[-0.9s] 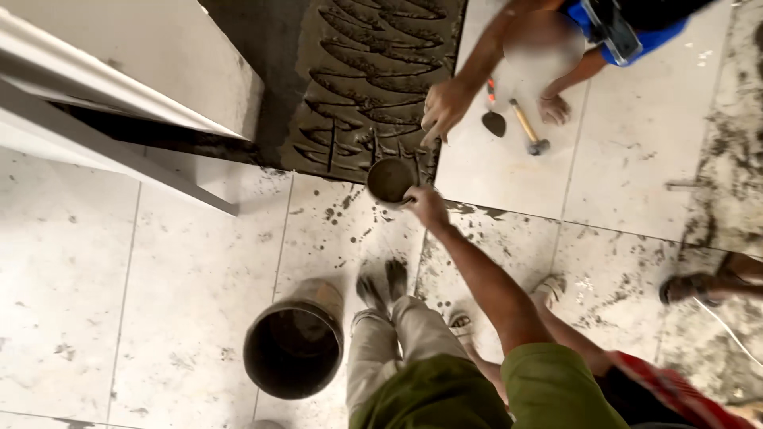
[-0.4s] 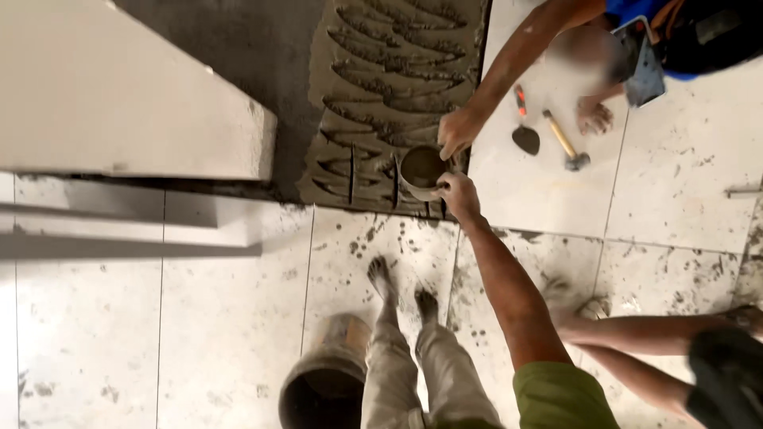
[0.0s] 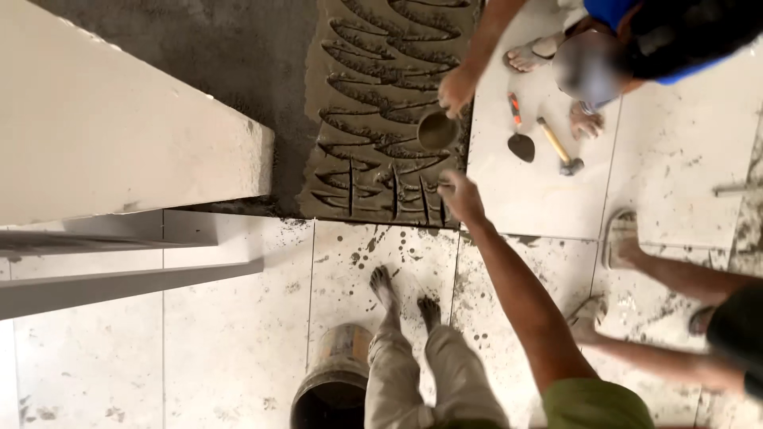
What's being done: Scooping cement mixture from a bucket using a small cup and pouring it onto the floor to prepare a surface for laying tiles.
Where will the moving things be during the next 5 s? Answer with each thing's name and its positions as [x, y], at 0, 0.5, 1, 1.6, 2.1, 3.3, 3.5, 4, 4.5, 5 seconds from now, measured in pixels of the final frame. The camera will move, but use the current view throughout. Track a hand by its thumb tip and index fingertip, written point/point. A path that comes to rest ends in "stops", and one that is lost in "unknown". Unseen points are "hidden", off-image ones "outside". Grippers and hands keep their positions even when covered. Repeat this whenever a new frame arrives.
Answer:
right hand: [440, 187]/[445, 170] [526, 358]/[528, 352] [522, 314]/[520, 306] [540, 329]/[539, 321] [522, 333]/[522, 321] [517, 345]/[517, 331] [517, 344]/[517, 329] [510, 339]/[510, 323] [502, 333]/[502, 318] [506, 335]/[503, 322]

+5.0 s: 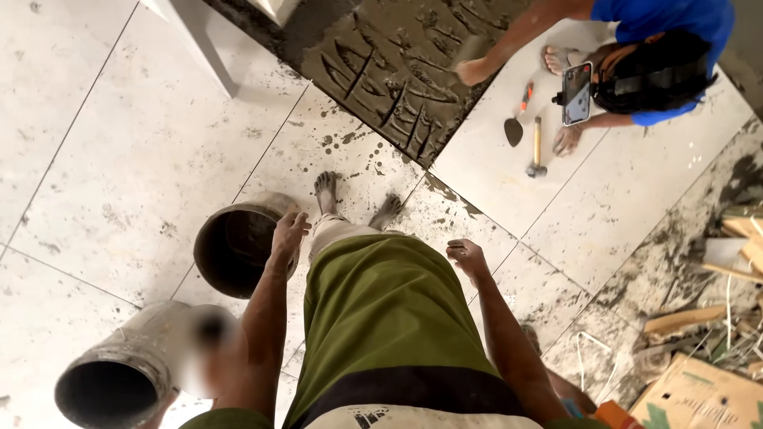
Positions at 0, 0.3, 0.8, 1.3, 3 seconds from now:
wooden-handled hoe: [734, 273] [734, 273] [734, 273] [734, 273] [720, 279]
left hand: [304, 214]/[305, 216] [308, 212]/[309, 215] [312, 193]/[308, 202] [430, 170]/[423, 170] [673, 187]/[656, 182]
right hand: [448, 251]/[448, 244] [447, 249]/[448, 244] [448, 267]/[444, 276] [473, 300]/[470, 297] [705, 284]/[703, 286]

